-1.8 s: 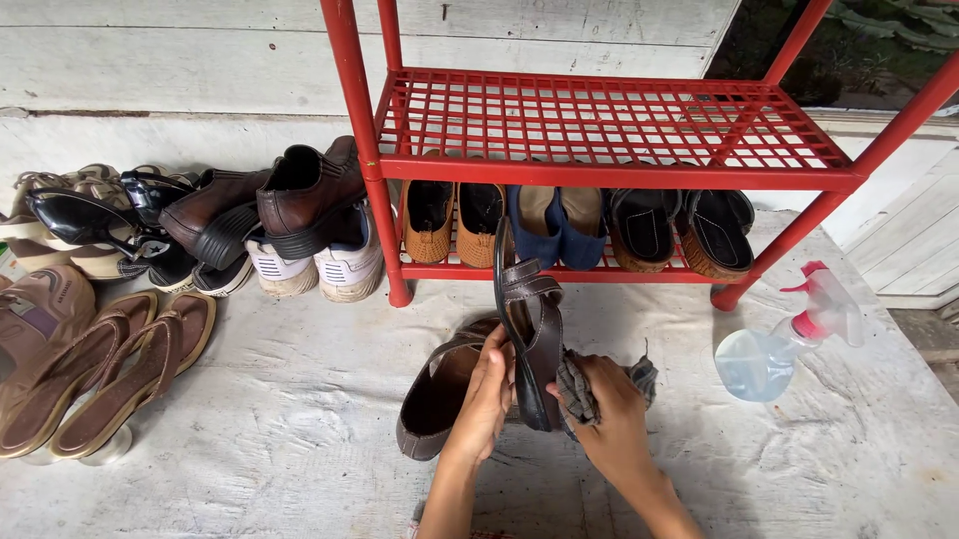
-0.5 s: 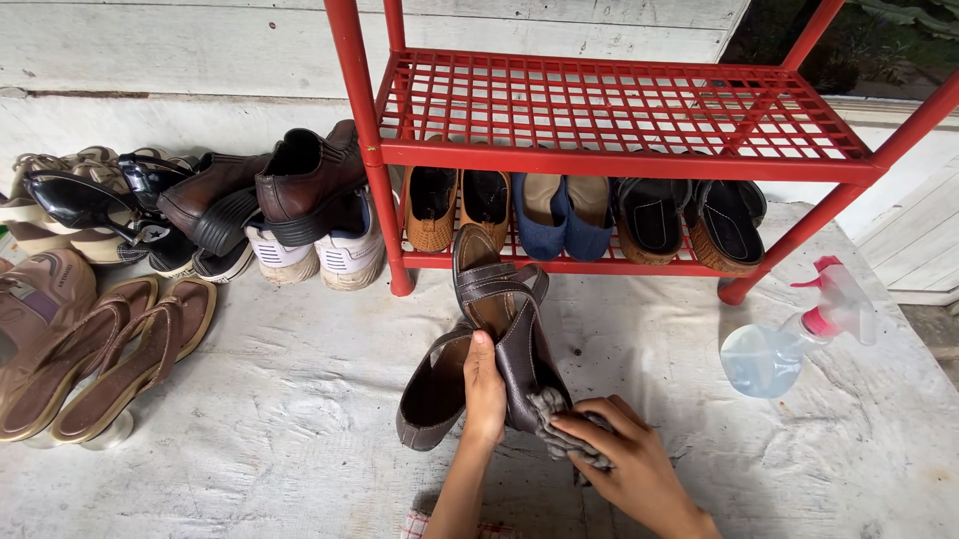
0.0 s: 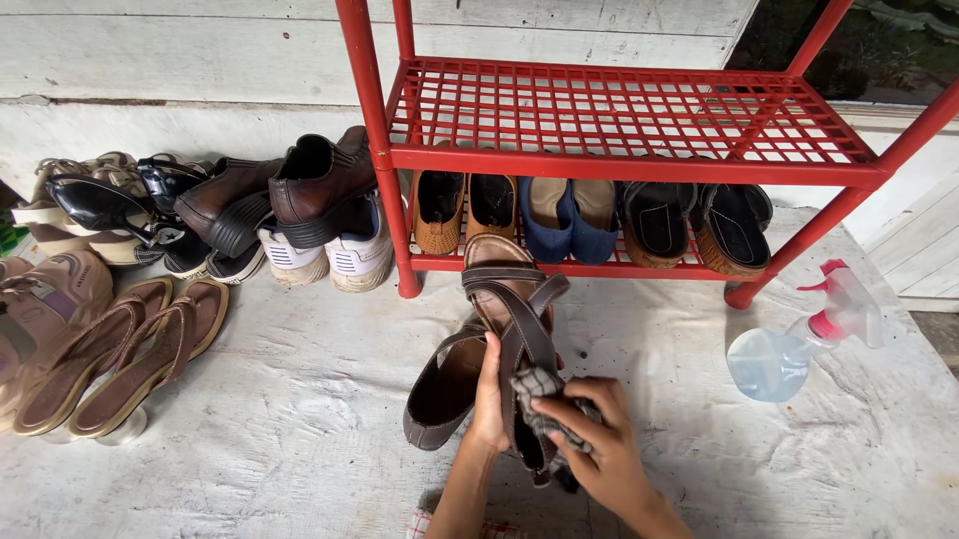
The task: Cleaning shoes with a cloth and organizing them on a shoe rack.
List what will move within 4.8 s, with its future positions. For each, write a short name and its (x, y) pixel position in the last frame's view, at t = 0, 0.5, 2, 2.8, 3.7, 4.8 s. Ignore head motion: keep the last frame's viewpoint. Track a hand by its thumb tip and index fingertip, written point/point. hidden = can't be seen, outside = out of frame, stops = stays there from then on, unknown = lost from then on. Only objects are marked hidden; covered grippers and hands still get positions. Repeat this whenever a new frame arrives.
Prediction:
dark brown cross-strap sandal: (518, 347) (512, 349) (520, 359) (511, 342) (512, 353) (538, 354)
gray checkered cloth: (548, 407) (540, 429) (591, 361) (605, 386) (561, 320) (596, 340)
left hand: (486, 335)/(541, 341) (470, 339)/(540, 350) (471, 343)/(510, 327) (485, 346)/(492, 315) (509, 344)/(505, 325) (539, 359)/(544, 345)
right hand: (548, 436)/(539, 410) (543, 452)/(532, 424) (586, 368)/(594, 331) (548, 390)/(533, 333) (557, 352)/(545, 318) (578, 323)/(576, 304)

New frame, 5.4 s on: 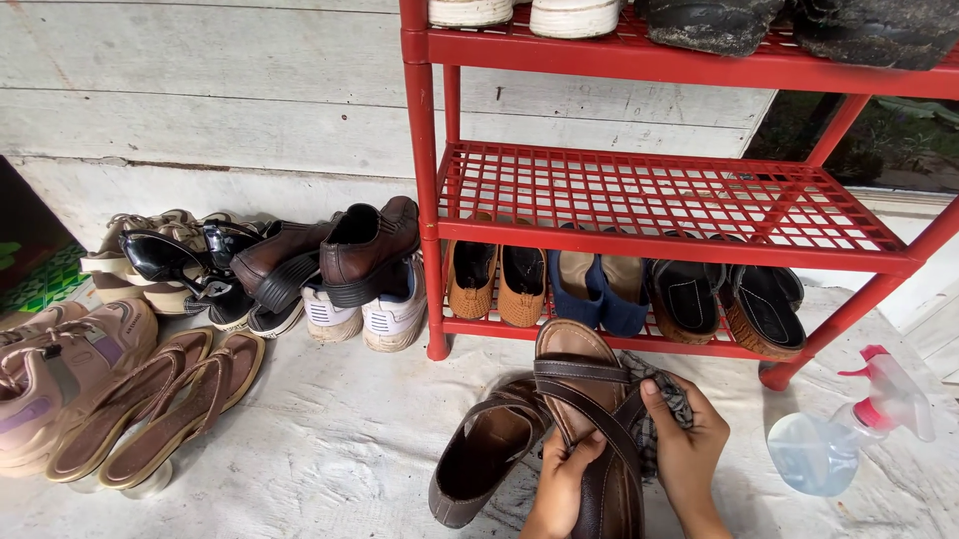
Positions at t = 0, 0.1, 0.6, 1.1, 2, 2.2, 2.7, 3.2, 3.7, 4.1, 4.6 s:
dark brown cross-strap sandal: (593, 430) (596, 431) (564, 429) (567, 431) (557, 433) (545, 430) (554, 413) (547, 413) (560, 426) (554, 418) (532, 419)
gray checkered cloth: (656, 407) (656, 397) (700, 406) (632, 412) (630, 431) (656, 449) (595, 477) (637, 473) (599, 502) (630, 433) (616, 451)
left hand: (599, 437)/(603, 425) (599, 436)/(603, 425) (560, 428)/(571, 413) (561, 441)/(594, 446) (546, 454)/(554, 405) (536, 447)/(553, 403) (554, 448)/(542, 391) (549, 455)/(537, 395) (542, 443)/(570, 418) (564, 442)/(547, 401) (543, 453)/(519, 396)
right hand: (646, 388)/(653, 375) (644, 387)/(657, 369) (692, 391)/(707, 368) (620, 419)/(614, 403) (616, 426)/(629, 382) (650, 438)/(668, 415) outside/(563, 477) (571, 461)/(565, 413) outside/(565, 518) (581, 437)/(569, 406) (592, 509)/(579, 492)

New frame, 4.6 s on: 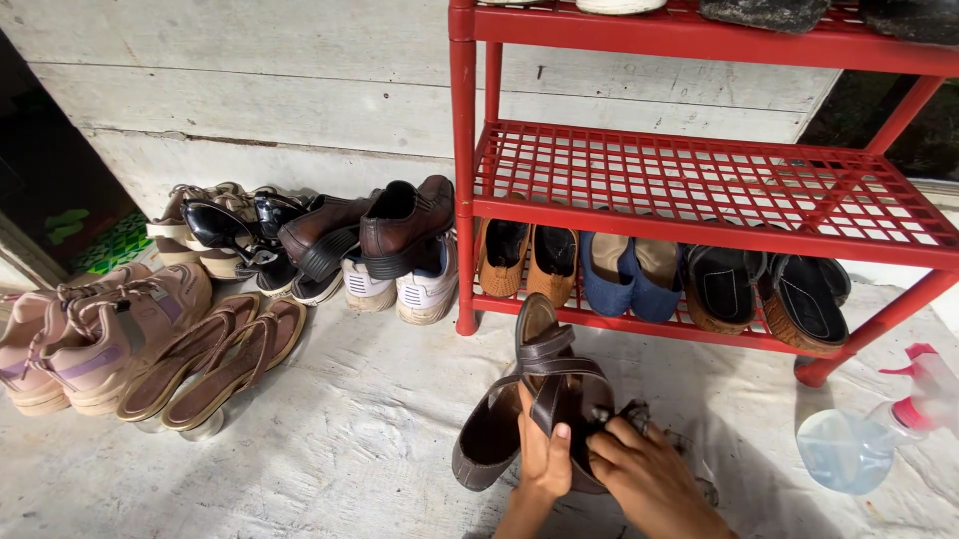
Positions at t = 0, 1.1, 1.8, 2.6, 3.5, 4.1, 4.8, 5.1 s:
dark brown cross-strap sandal: (559, 389) (549, 388) (595, 410) (548, 372) (560, 457) (564, 448) (548, 444) (545, 443)
gray checkered cloth: (641, 428) (713, 465) (627, 464) (652, 396) (667, 387) (691, 466) (596, 419) (632, 467)
left hand: (568, 422)/(547, 368) (531, 419)/(540, 370) (595, 458)/(555, 366) (576, 442)/(569, 370) (546, 389)/(574, 377) (547, 424)/(550, 345) (523, 426)/(532, 336) (518, 427)/(534, 335)
right hand: (614, 482)/(601, 465) (716, 466)/(746, 419) (631, 507)/(601, 482) (628, 423)/(636, 412) (653, 449)/(614, 426) (710, 447)/(657, 377) (607, 461)/(573, 442) (656, 483)/(628, 430)

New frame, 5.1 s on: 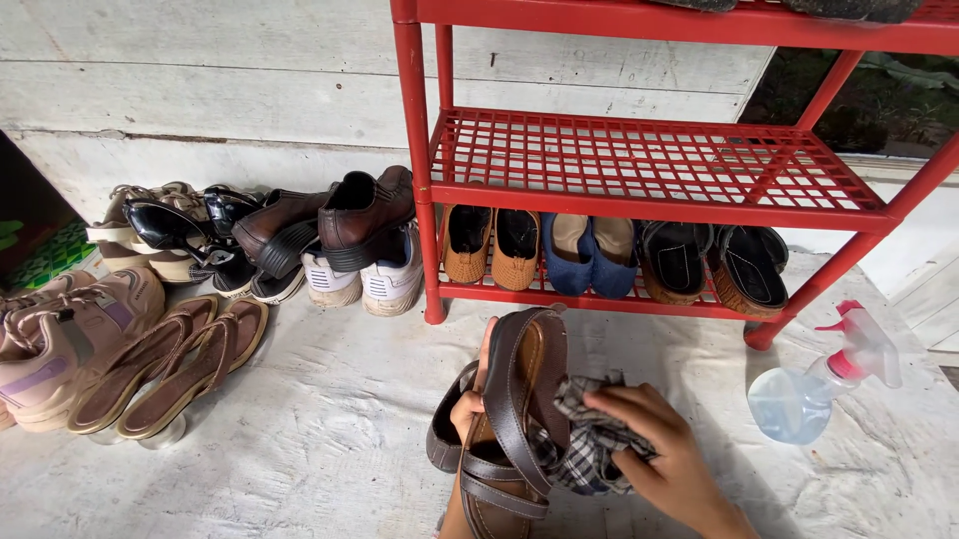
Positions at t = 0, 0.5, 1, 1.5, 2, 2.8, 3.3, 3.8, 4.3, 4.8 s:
dark brown cross-strap sandal: (514, 419) (527, 427) (518, 421) (538, 420) (508, 420) (543, 430) (509, 392) (492, 356) (486, 355) (482, 358)
gray checkered cloth: (596, 434) (594, 359) (594, 361) (578, 354) (648, 365) (584, 352) (611, 455) (609, 421) (561, 449) (562, 459)
left hand: (488, 405)/(499, 317) (501, 408)/(507, 320) (497, 394)/(500, 319) (522, 395)/(513, 321) (519, 388)/(519, 326) (526, 403)/(522, 333) (465, 376)/(475, 342) (452, 366)/(481, 340) (440, 374)/(483, 346) (430, 371)/(483, 341)
right hand: (618, 447)/(591, 399) (584, 400)/(561, 363) (584, 413)/(544, 387) (599, 401)/(559, 370) (673, 379)/(674, 317) (591, 405)/(580, 397) (642, 423)/(625, 377) (646, 442)/(620, 385) (579, 462)/(559, 403) (582, 467)/(546, 410)

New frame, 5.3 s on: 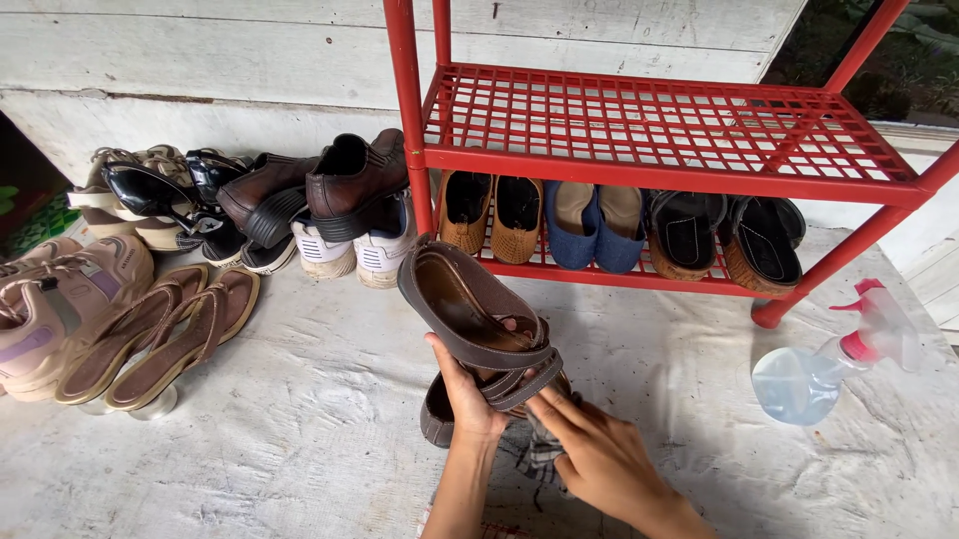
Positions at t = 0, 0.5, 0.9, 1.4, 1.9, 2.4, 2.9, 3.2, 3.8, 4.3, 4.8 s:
dark brown cross-strap sandal: (481, 329) (479, 323) (464, 326) (486, 322) (488, 326) (506, 324) (452, 325) (470, 325) (487, 329) (475, 328) (478, 340)
gray checkered cloth: (542, 445) (526, 445) (627, 429) (542, 438) (552, 458) (588, 446) (619, 421) (550, 446) (520, 474) (533, 465) (650, 415)
left hand: (431, 340)/(481, 314) (429, 328)/(477, 310) (412, 327)/(455, 297) (434, 341)/(475, 310) (436, 335)/(483, 310) (459, 333)/(514, 320) (404, 327)/(453, 302) (413, 338)/(483, 312) (427, 339)/(483, 312) (415, 342)/(472, 305) (422, 339)/(479, 315)
right hand: (564, 454)/(531, 394) (548, 456)/(506, 393) (648, 459)/(641, 370) (558, 450)/(537, 375) (581, 478)/(534, 403) (590, 429)/(572, 390) (645, 436)/(641, 361) (571, 436)/(556, 372) (551, 456)/(520, 402) (556, 445)/(529, 391) (687, 404)/(705, 323)

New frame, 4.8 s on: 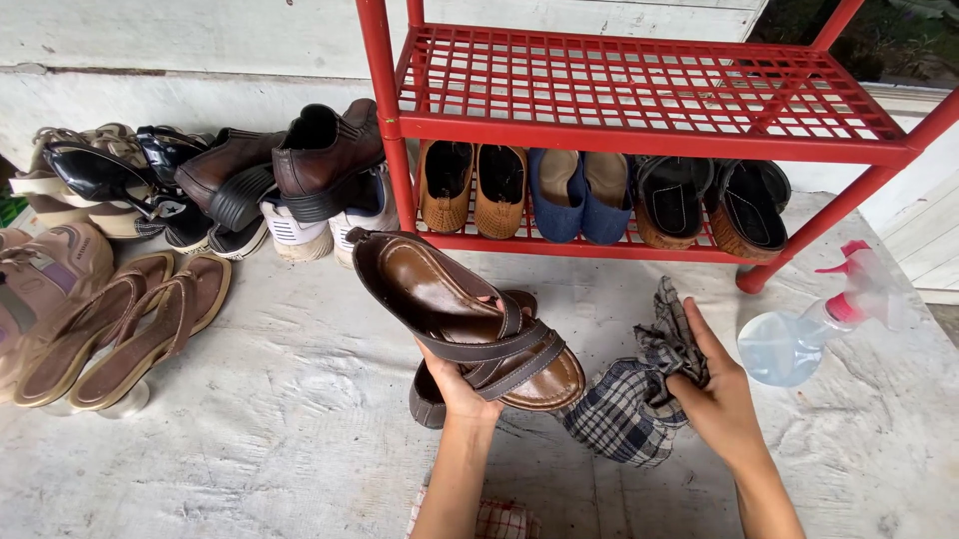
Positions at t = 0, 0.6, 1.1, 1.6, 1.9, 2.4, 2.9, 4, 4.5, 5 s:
dark brown cross-strap sandal: (468, 322) (473, 307) (481, 288) (502, 303) (489, 329) (525, 350) (557, 391) (550, 382) (549, 382) (532, 371)
gray checkered cloth: (641, 389) (629, 380) (520, 366) (539, 410) (651, 404) (644, 355) (583, 343) (599, 317) (602, 327) (572, 318)
left hand: (411, 322)/(468, 296) (411, 324)/(475, 296) (451, 325)/(502, 299) (448, 321)/(508, 301) (425, 315)/(493, 294) (450, 323)/(519, 307) (531, 324)/(553, 318) (565, 367)/(558, 310) (565, 358)/(562, 315) (535, 342)/(544, 332)
right hand: (677, 377)/(694, 297) (644, 395)/(651, 335) (531, 388)/(509, 338) (559, 408)/(519, 380) (688, 384)/(666, 340) (680, 362)/(676, 303) (585, 380)/(571, 348) (590, 262)/(592, 242) (582, 257)/(580, 257) (554, 325)/(588, 274)

